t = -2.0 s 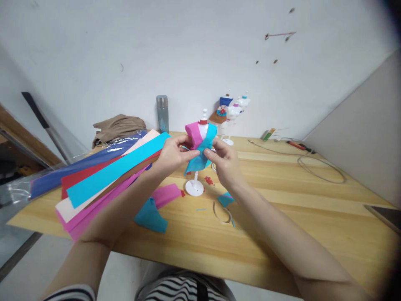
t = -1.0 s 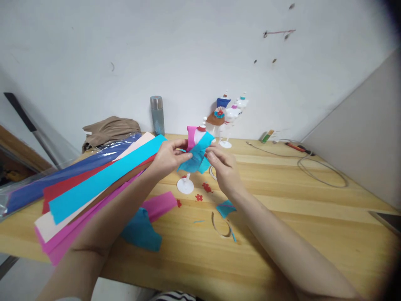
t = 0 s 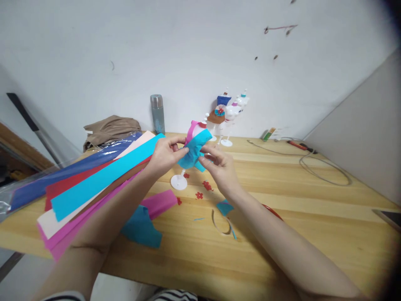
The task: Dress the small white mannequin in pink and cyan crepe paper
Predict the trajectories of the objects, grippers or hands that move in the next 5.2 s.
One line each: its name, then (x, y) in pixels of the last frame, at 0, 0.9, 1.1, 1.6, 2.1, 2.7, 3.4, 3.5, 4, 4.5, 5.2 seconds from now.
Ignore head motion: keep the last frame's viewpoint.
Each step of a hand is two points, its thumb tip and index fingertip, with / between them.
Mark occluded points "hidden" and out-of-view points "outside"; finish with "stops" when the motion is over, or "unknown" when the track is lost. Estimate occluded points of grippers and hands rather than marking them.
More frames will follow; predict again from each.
small white mannequin on a stand: (192, 152) (191, 151) (187, 152) (185, 153) (192, 151) (192, 162) (185, 158) (186, 157) (193, 163) (191, 166) (191, 166)
pink crepe paper bodice piece: (191, 130) (203, 137) (205, 139) (204, 138) (209, 164) (213, 159) (207, 147) (207, 147) (213, 154) (202, 152) (206, 158)
cyan crepe paper bodice piece: (195, 149) (191, 145) (182, 141) (178, 139) (188, 147) (188, 145) (179, 138) (180, 137) (188, 143) stops
left hand: (189, 150)/(191, 144) (189, 149)/(188, 143) (194, 149)/(183, 143) (191, 147)/(182, 143) (203, 157)/(195, 149) (204, 157)/(194, 154) (195, 147)/(187, 147) (197, 148)/(189, 147) (207, 153)/(193, 153) (207, 151)/(197, 150) (207, 153)/(196, 152)
right hand: (197, 158)/(195, 152) (195, 161)/(189, 146) (195, 161)/(186, 151) (200, 156)/(197, 154) (210, 158)/(208, 145) (217, 149)/(214, 138) (224, 143)/(219, 134) (213, 151)/(215, 135) (216, 152)/(210, 150) (205, 159)/(196, 156) (211, 158)/(205, 158)

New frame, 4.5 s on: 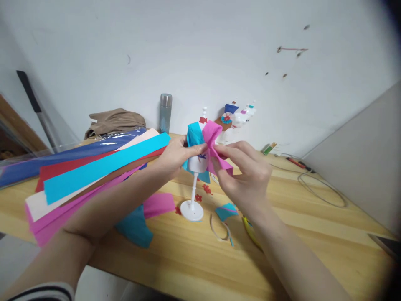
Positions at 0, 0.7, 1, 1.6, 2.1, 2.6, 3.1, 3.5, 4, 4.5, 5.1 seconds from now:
pink crepe paper bodice piece: (214, 147) (217, 154) (214, 152) (212, 153) (210, 148) (212, 144) (213, 154) (214, 155) (215, 151) (213, 149) (214, 160)
cyan crepe paper bodice piece: (194, 138) (196, 139) (196, 139) (198, 139) (194, 136) (195, 137) (198, 140) (200, 141) stops
left hand: (218, 147)/(206, 147) (217, 149)/(205, 150) (218, 151)/(205, 150) (215, 155)/(203, 151) (211, 146)/(199, 146) (213, 150)/(201, 148) (205, 155)/(200, 152) (209, 153)/(203, 152) (211, 152)/(202, 156) (218, 151)/(207, 155) (216, 154)/(210, 152)
right hand: (215, 155)/(207, 150) (221, 154)/(216, 154) (213, 161)/(207, 151) (222, 153)/(206, 154) (200, 164)/(208, 147) (210, 159)/(202, 153) (213, 157)/(208, 152) (216, 153)/(209, 152) (214, 152)/(213, 151) (211, 153)/(211, 153) (232, 141)/(230, 135)

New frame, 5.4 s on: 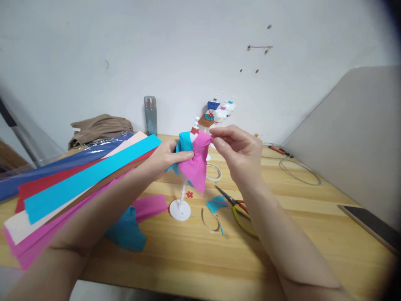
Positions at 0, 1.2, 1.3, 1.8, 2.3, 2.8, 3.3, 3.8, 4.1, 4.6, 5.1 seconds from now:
pink crepe paper bodice piece: (197, 161) (200, 164) (199, 164) (199, 163) (191, 162) (195, 167) (197, 167) (201, 168) (202, 169) (200, 159) (200, 157)
cyan crepe paper bodice piece: (184, 145) (188, 148) (187, 147) (187, 146) (176, 141) (183, 145) (186, 146) (189, 148) (189, 148) (186, 143) (187, 144)
left hand: (198, 155)/(193, 154) (202, 161)/(197, 156) (201, 160)/(195, 156) (201, 160)/(197, 155) (188, 154)/(191, 149) (193, 159)/(195, 156) (198, 158)/(199, 157) (202, 161)/(202, 158) (205, 162)/(204, 159) (202, 153)/(194, 156) (204, 149)/(190, 159)
right hand: (211, 139)/(209, 135) (219, 137)/(204, 148) (217, 137)/(203, 149) (217, 133)/(206, 140) (203, 149)/(202, 148) (204, 146)/(205, 150) (215, 147)/(204, 158) (221, 144)/(213, 148) (209, 151)/(210, 149) (214, 142)/(220, 155) (204, 148)/(211, 155)

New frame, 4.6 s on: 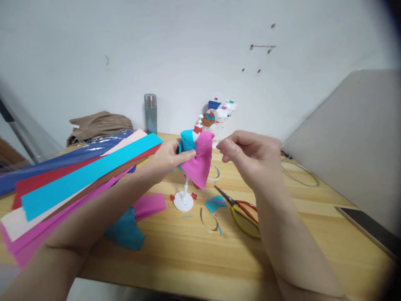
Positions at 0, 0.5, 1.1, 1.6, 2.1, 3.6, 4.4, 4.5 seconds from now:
pink crepe paper bodice piece: (200, 159) (200, 157) (210, 156) (211, 157) stops
cyan crepe paper bodice piece: (186, 142) (188, 143) (188, 143) (190, 143) hidden (194, 146) (189, 142) (190, 141)
right hand: (216, 141)/(221, 155) (205, 148)/(212, 155) (209, 145)/(209, 136) (206, 147)/(204, 140) (205, 147)/(205, 142) (206, 146)/(208, 147) (219, 146)/(217, 149) (222, 147)/(217, 149)

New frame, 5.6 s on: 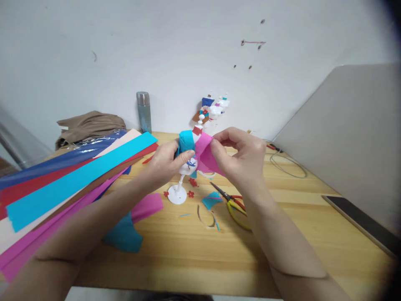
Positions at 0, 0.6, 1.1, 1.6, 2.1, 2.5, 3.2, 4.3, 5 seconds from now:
small white mannequin on a stand: (189, 162) (184, 159) (182, 156) (181, 158) (182, 158) (184, 162) stops
pink crepe paper bodice piece: (207, 154) (204, 148) (196, 144) (194, 145) (190, 150) (194, 151) (196, 152) (193, 156) (192, 155)
cyan crepe paper bodice piece: (186, 142) (179, 136) (176, 134) (177, 136) (178, 136) (183, 141) (184, 145) (181, 142) (180, 140)
left hand: (194, 151)/(186, 157) (189, 143)/(181, 152) (187, 141)/(178, 151) (187, 142)/(182, 151) (187, 143)/(180, 152) (195, 146)/(180, 157) (186, 148)/(172, 157) (189, 151)/(176, 160) (191, 149)/(180, 157)
right hand: (213, 143)/(213, 151) (212, 143)/(213, 143) (198, 154)/(194, 152) (193, 157)/(188, 154) (192, 152)/(187, 159) (192, 152)/(199, 162) (194, 153)/(200, 161) (192, 157)/(198, 163) (188, 157)/(197, 159)

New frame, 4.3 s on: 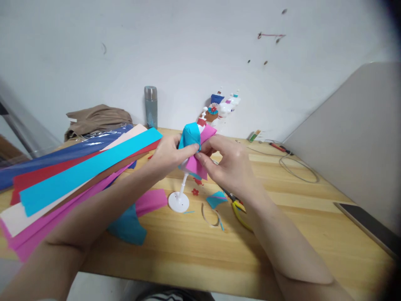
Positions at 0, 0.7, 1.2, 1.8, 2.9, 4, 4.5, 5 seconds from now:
pink crepe paper bodice piece: (201, 153) (201, 152) (200, 141) (204, 148) (203, 145) (208, 149) stops
right hand: (200, 153)/(206, 161) (196, 153)/(206, 156) (201, 157)/(201, 160) (206, 154)/(208, 153) (204, 152)/(200, 155) (208, 156)/(212, 160) stops

